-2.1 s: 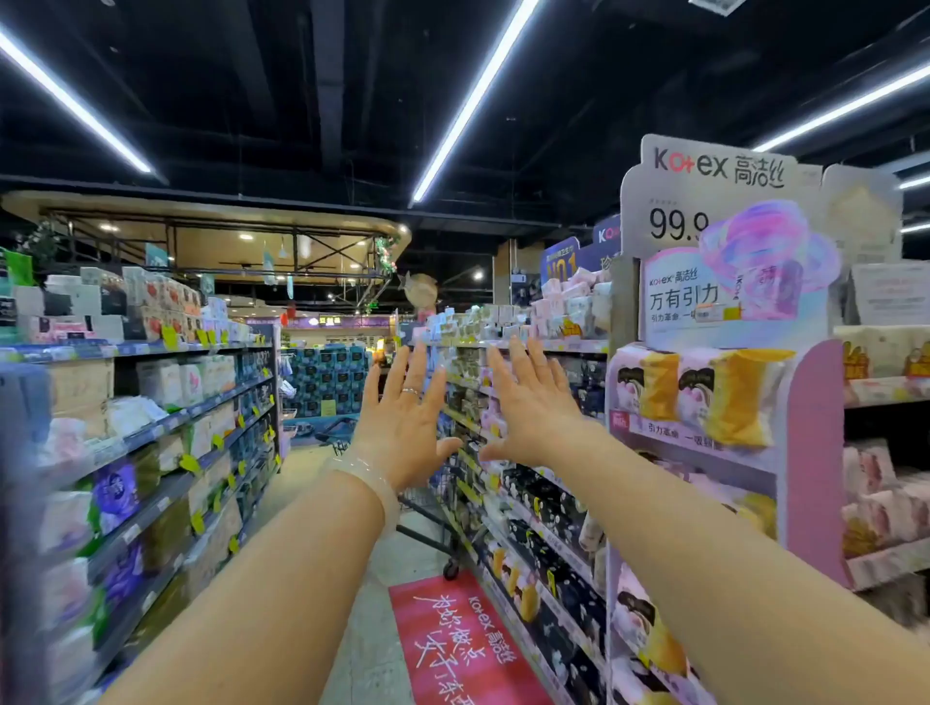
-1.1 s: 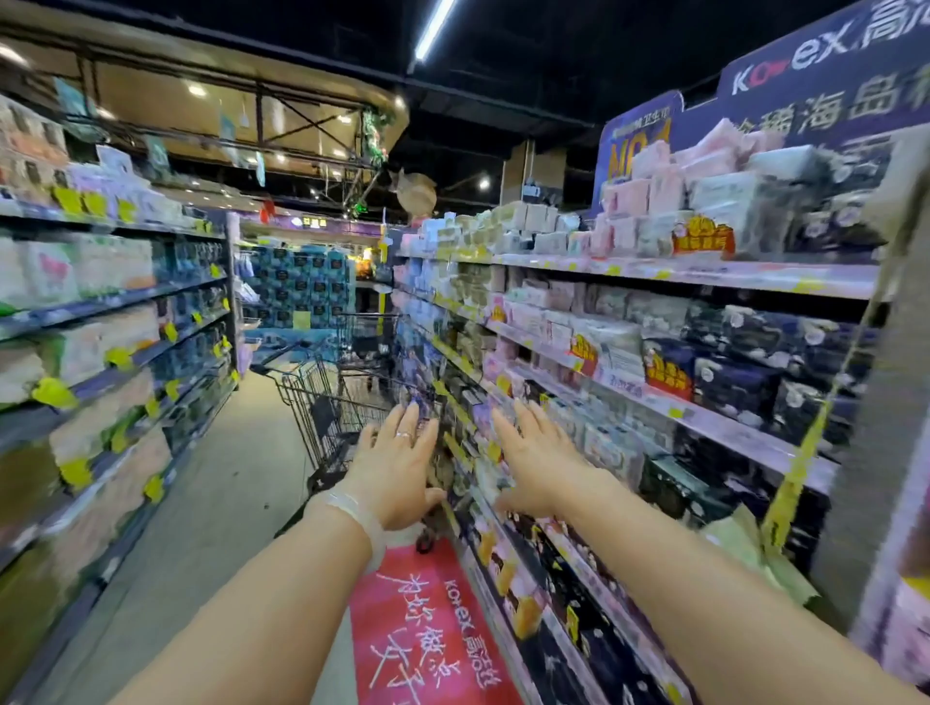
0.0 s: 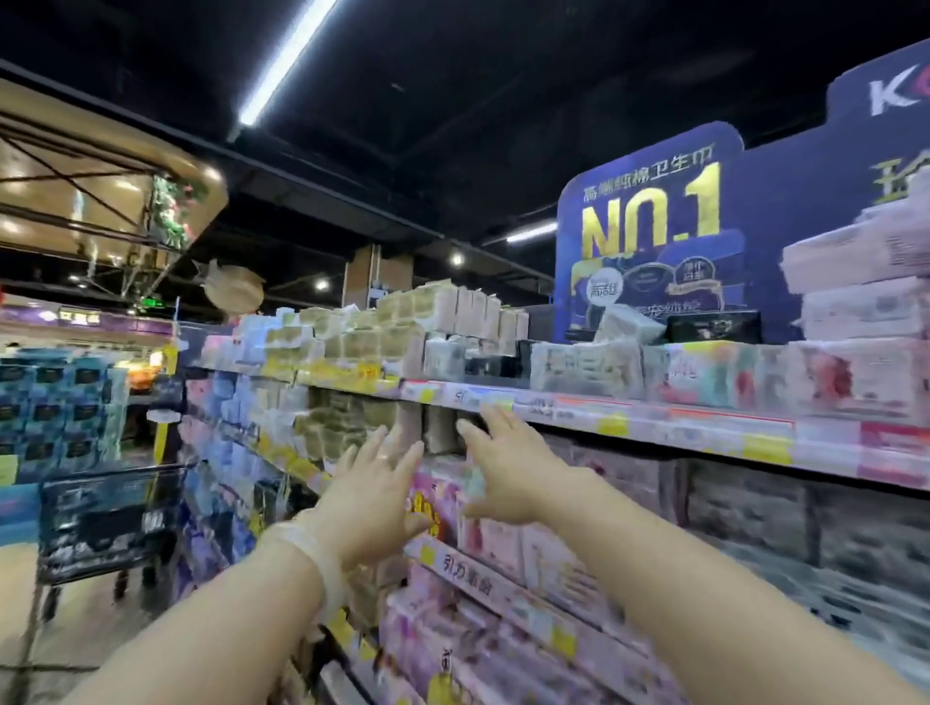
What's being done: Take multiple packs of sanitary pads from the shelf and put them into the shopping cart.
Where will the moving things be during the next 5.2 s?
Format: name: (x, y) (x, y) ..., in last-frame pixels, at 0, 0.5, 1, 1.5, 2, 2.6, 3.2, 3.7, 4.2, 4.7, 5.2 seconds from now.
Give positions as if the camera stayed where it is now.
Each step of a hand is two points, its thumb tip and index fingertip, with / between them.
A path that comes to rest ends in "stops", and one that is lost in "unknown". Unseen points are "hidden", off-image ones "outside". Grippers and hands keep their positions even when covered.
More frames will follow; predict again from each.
bunch of white pad packs: (589, 363) (589, 363) (588, 362) (587, 360) (458, 323) (207, 465) hidden hidden hidden hidden hidden
white Kotex pad pack: (445, 359) (445, 359) (445, 359) (445, 359) (445, 359) (445, 359) (445, 359) (445, 359) (445, 359) (467, 362) (475, 358)
black pad pack: hidden hidden hidden hidden (503, 368) (503, 368) (503, 368) (503, 368) (503, 368) (518, 354) (515, 364)
left hand: (436, 507)/(423, 428) (549, 358)/(545, 306) (564, 366)/(586, 346) (573, 371)/(584, 358) (462, 326)/(472, 298) (194, 477)/(212, 447) (225, 483)/(245, 435) (432, 361)/(441, 320) (469, 348)/(478, 326) (483, 355)/(505, 335) (478, 380)/(486, 378)
right hand: (456, 502)/(456, 413) (549, 353)/(581, 283) (579, 374)/(598, 306) (581, 379)/(585, 308) (471, 336)/(469, 259) (199, 478)/(214, 414) (223, 488)/(247, 430) (441, 363)/(472, 301) (475, 358)/(511, 325) (516, 377)/(530, 356) (483, 379)/(505, 358)

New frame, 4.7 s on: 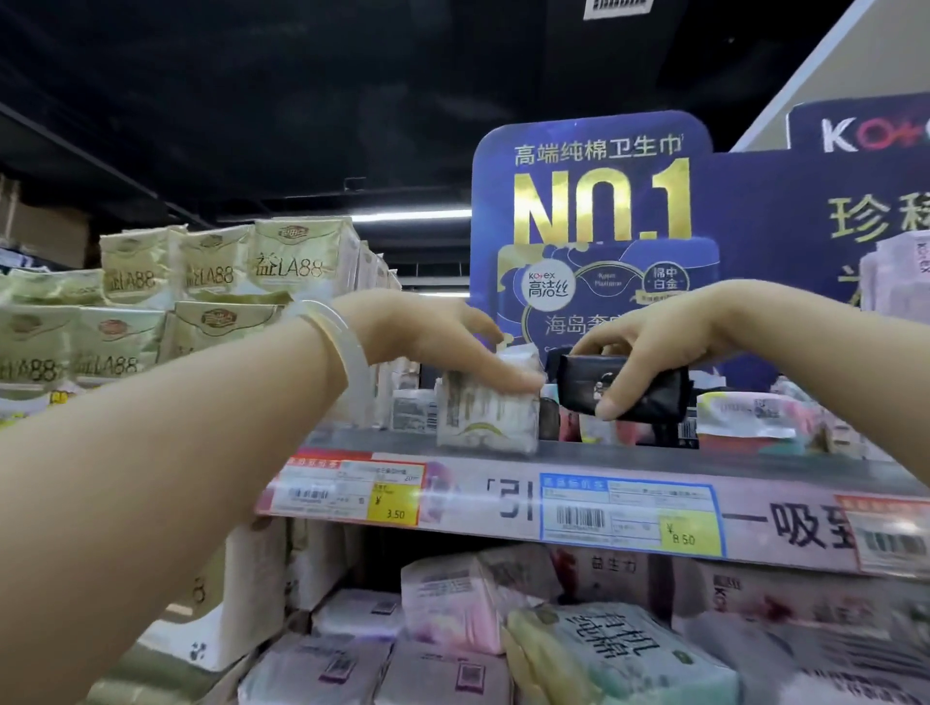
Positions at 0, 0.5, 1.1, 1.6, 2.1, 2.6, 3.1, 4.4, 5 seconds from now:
white Kotex pad pack: (488, 404) (490, 394) (525, 379) (311, 287) hidden hidden hidden hidden hidden
black pad pack: (622, 388) (605, 409) (632, 411) (495, 370) hidden hidden hidden hidden hidden
bunch of colourful, white and black pad packs: outside outside outside outside outside outside outside (899, 418) (854, 409)
left hand: (546, 389)/(504, 343) (483, 441)/(475, 432) (523, 435)/(527, 404) (335, 411)/(339, 341) unknown
right hand: (611, 436)/(570, 386) (512, 441)/(492, 387) (538, 432)/(513, 389) (344, 379)/(320, 304) unknown

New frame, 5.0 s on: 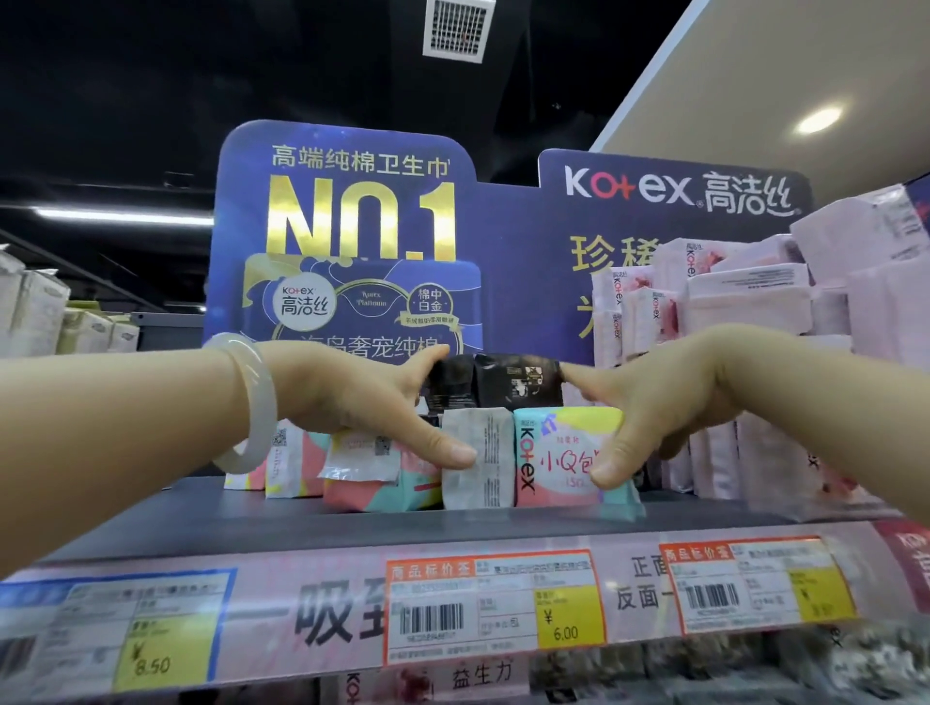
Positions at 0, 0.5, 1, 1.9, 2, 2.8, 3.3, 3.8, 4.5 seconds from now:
left hand: (472, 469)/(459, 348) (482, 484)/(481, 384) (477, 503)/(488, 420) outside unknown
right hand: (597, 495)/(531, 375) (591, 495)/(514, 396) (573, 508)/(515, 437) outside outside unknown

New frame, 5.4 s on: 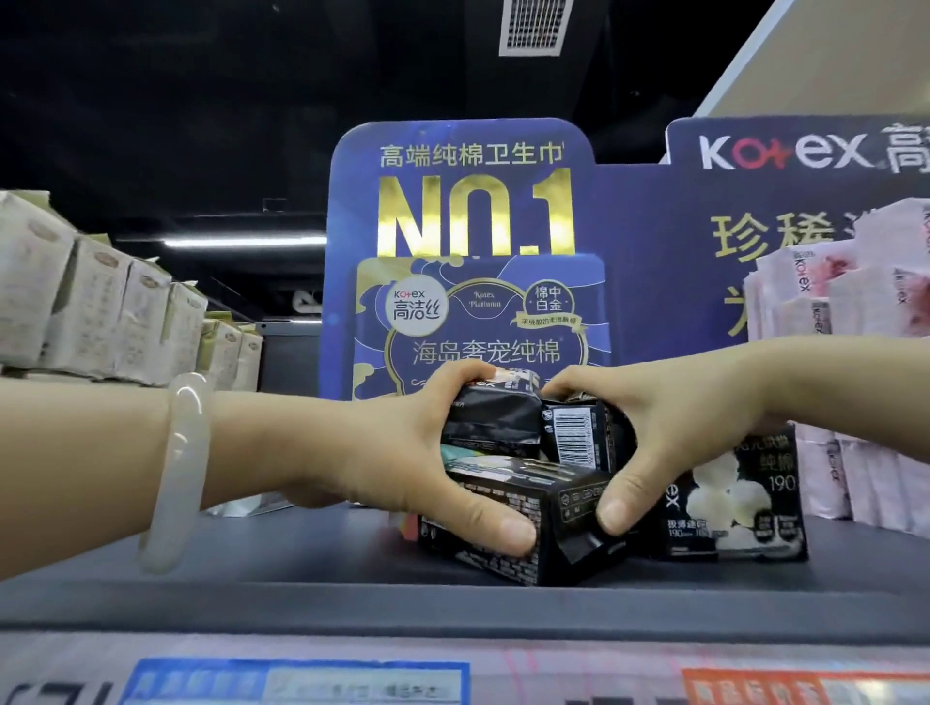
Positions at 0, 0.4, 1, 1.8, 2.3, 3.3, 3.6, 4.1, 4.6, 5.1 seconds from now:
row of white, colourful and black pad packs: hidden hidden (460, 468) (460, 468) (460, 468) (460, 468) (460, 468) (461, 468) (460, 465) (426, 476)
right hand: (574, 472)/(514, 397) (611, 527)/(524, 403) outside/(24, 196) unknown

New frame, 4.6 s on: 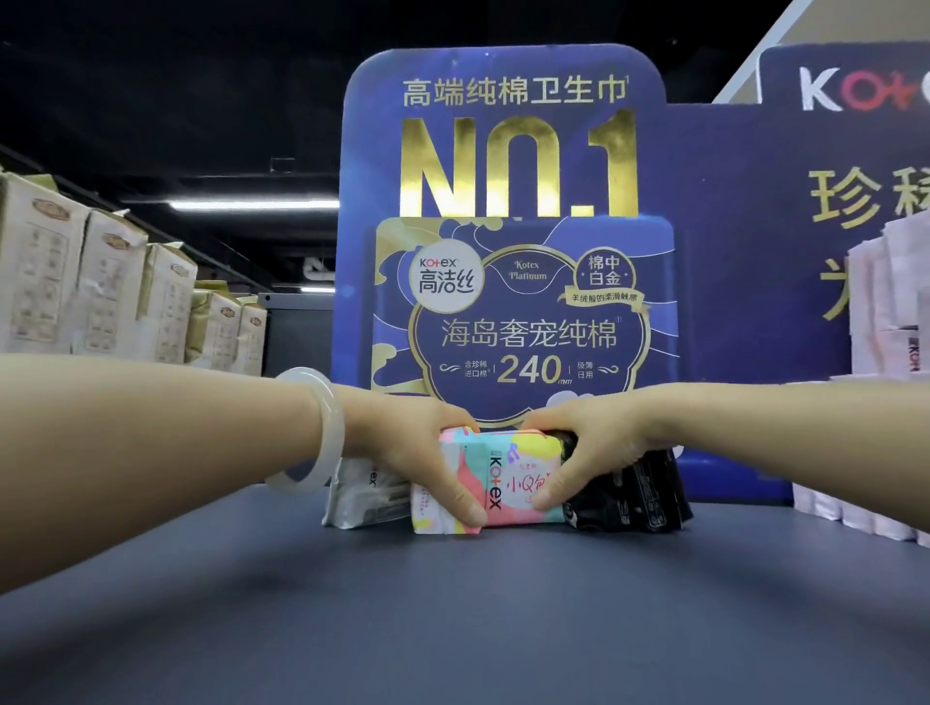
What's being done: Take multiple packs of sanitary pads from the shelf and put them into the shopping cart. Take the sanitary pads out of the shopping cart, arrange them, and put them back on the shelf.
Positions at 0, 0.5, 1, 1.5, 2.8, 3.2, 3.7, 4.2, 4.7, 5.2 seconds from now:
row of white, colourful and black pad packs: (506, 478) (483, 519) hidden hidden hidden hidden hidden hidden hidden hidden
left hand: (483, 526)/(486, 461) (413, 601)/(437, 488) unknown
right hand: (528, 506)/(516, 453) (526, 556)/(512, 487) (84, 518)/(159, 350) unknown

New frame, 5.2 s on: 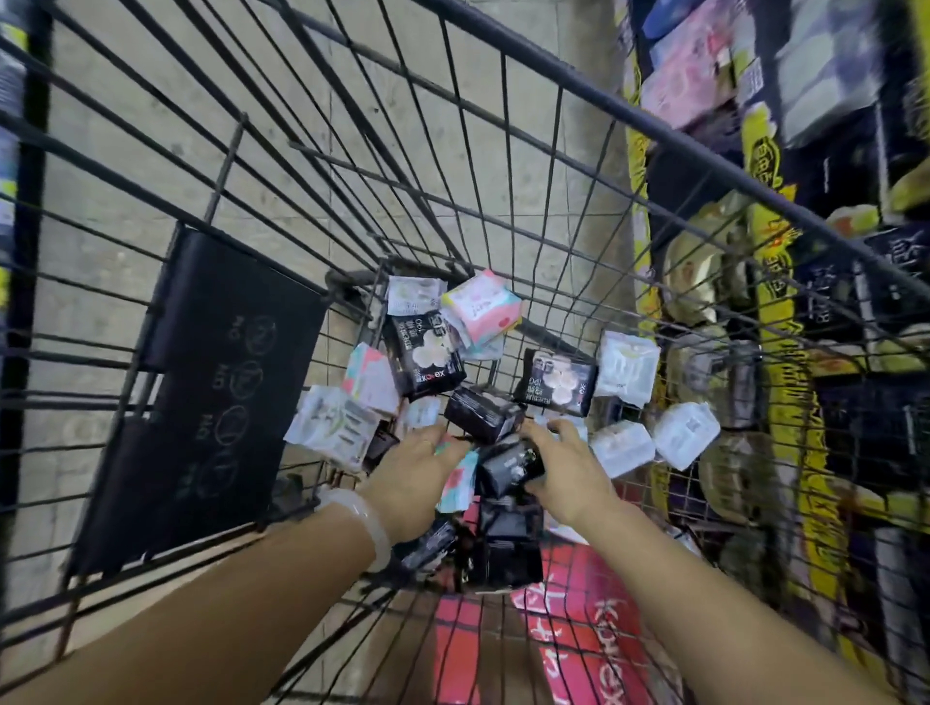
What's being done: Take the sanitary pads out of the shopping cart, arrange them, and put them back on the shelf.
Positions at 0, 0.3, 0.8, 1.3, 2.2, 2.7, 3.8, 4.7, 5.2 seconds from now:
pink and teal Kotex pack: (455, 477) (460, 489) (464, 485) (477, 436) (500, 420) (504, 431) (466, 440) (474, 432) (477, 459)
pink and teal Kotex pack: (572, 515) (572, 515) (569, 515) (556, 397) (564, 400) (567, 417) (517, 437) (546, 425) (534, 434)
left hand: (415, 485)/(469, 427) (431, 487)/(468, 431) (475, 513)/(461, 450) (471, 421)/(485, 406) (473, 421)/(478, 406) (498, 435)/(484, 398) (455, 418)/(461, 408) (458, 410)/(450, 409) (484, 458)/(476, 440)
right hand: (536, 482)/(518, 425) (566, 433)/(578, 417) (569, 520)/(567, 463) (571, 380)/(567, 383) (543, 421)/(563, 385) (554, 421)/(572, 405) (492, 474)/(516, 403) (534, 465)/(556, 368) (556, 473)/(519, 388)

